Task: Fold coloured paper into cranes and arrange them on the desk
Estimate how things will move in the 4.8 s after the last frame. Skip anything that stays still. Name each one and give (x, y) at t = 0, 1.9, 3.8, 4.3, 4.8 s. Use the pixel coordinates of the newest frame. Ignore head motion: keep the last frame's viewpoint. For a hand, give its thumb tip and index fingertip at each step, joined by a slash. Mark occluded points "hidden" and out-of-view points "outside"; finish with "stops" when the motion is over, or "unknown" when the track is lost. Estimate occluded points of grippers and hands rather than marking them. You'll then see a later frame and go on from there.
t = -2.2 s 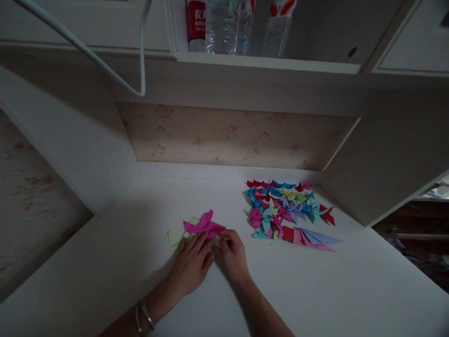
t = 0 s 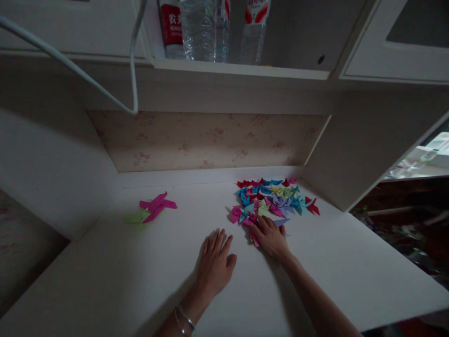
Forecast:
stack of pink and red folded papers: (261, 229) (198, 220) hidden hidden (153, 223)
bunch of multicoloured paper cranes: (272, 199) (263, 198) (174, 196) (174, 196) (170, 198)
bunch of red, blue and yellow cranes: (276, 191) (276, 191) hidden (224, 194) (181, 192)
left hand: (233, 255)/(232, 236) (250, 232)/(248, 218) unknown
right hand: (254, 229)/(253, 218) (286, 193)/(285, 192) unknown

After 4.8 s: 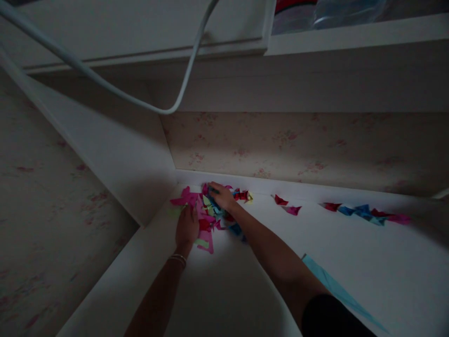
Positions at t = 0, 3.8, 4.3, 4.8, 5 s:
long light blue folded paper: (334, 286) (334, 286) (334, 286) (334, 286) (233, 229)
row of red, blue and pink cranes: (365, 213) (229, 199) hidden hidden hidden
left hand: (196, 211)/(194, 204) (197, 212)/(194, 206) (214, 241)/(214, 224) (213, 216)/(208, 204) (212, 211)/(208, 200)
right hand: (213, 192)/(211, 184) (213, 177)/(211, 174) (271, 218)/(266, 215) (234, 222)/(232, 215) (257, 248)/(253, 239)

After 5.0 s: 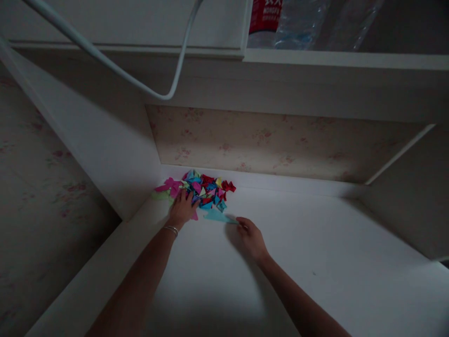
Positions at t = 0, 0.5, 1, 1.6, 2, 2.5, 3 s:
long light blue folded paper: (217, 216) (228, 220) (219, 214) (207, 206) stops
left hand: (198, 200)/(194, 191) (231, 219)/(226, 204) (214, 208)/(218, 198) (211, 283)/(213, 263) (212, 284)/(215, 263) (212, 284)/(215, 265) (214, 280)/(215, 264)
right hand: (238, 227)/(236, 221) (252, 245)/(247, 244) (251, 245)/(247, 245) (253, 247)/(248, 247) (254, 247)/(248, 246) (253, 247)/(249, 248) (261, 243)/(257, 246)

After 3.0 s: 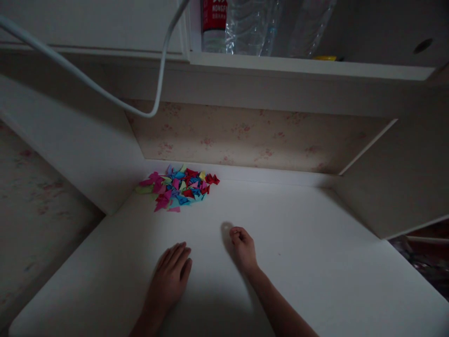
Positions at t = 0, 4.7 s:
left hand: (189, 264)/(192, 251) (199, 269)/(202, 271)
right hand: (233, 232)/(230, 234) (228, 265)/(223, 260)

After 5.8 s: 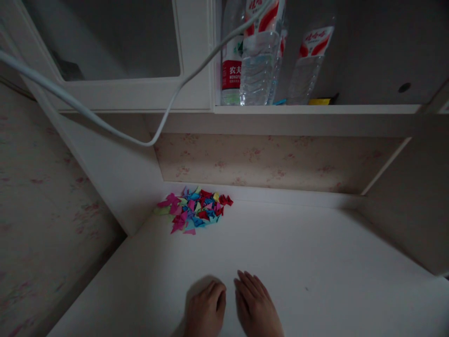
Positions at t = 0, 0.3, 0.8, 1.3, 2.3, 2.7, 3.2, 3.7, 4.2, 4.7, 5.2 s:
small blue paper crane: hidden (198, 221) (198, 221) (199, 220) (245, 275) (245, 277) (244, 278) (244, 280) (243, 277) (261, 228) (267, 208)
left hand: (222, 293)/(227, 295) (204, 246)/(208, 246) (190, 223)/(197, 217) (196, 223)/(198, 225) (237, 272)/(235, 268) (236, 272)/(236, 273) (235, 271)/(236, 276) (235, 271)/(235, 276) (233, 269)/(233, 276) (255, 223)/(256, 226) (262, 206)/(263, 209)
right hand: (240, 295)/(233, 281) (241, 294)/(233, 281) (243, 294)/(234, 282) (243, 294)/(234, 281) (257, 279)/(249, 281) (257, 281)/(250, 283) (256, 282)/(250, 287) (256, 284)/(249, 286) (264, 285)/(256, 280) (296, 298)/(288, 278) (294, 295)/(286, 275)

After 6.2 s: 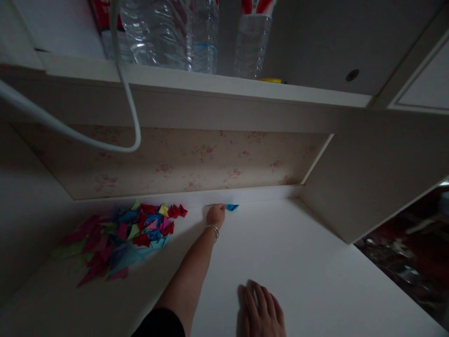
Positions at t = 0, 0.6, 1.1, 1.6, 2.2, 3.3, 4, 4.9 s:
left hand: (225, 207)/(226, 208) (220, 237)/(223, 242) outside outside outside outside outside outside
right hand: (248, 309)/(242, 288) (247, 313)/(242, 291) (247, 320)/(241, 297) (247, 321)/(240, 299) (247, 320)/(241, 298) (247, 319)/(241, 298) (247, 319)/(242, 297) (192, 301)/(186, 286)

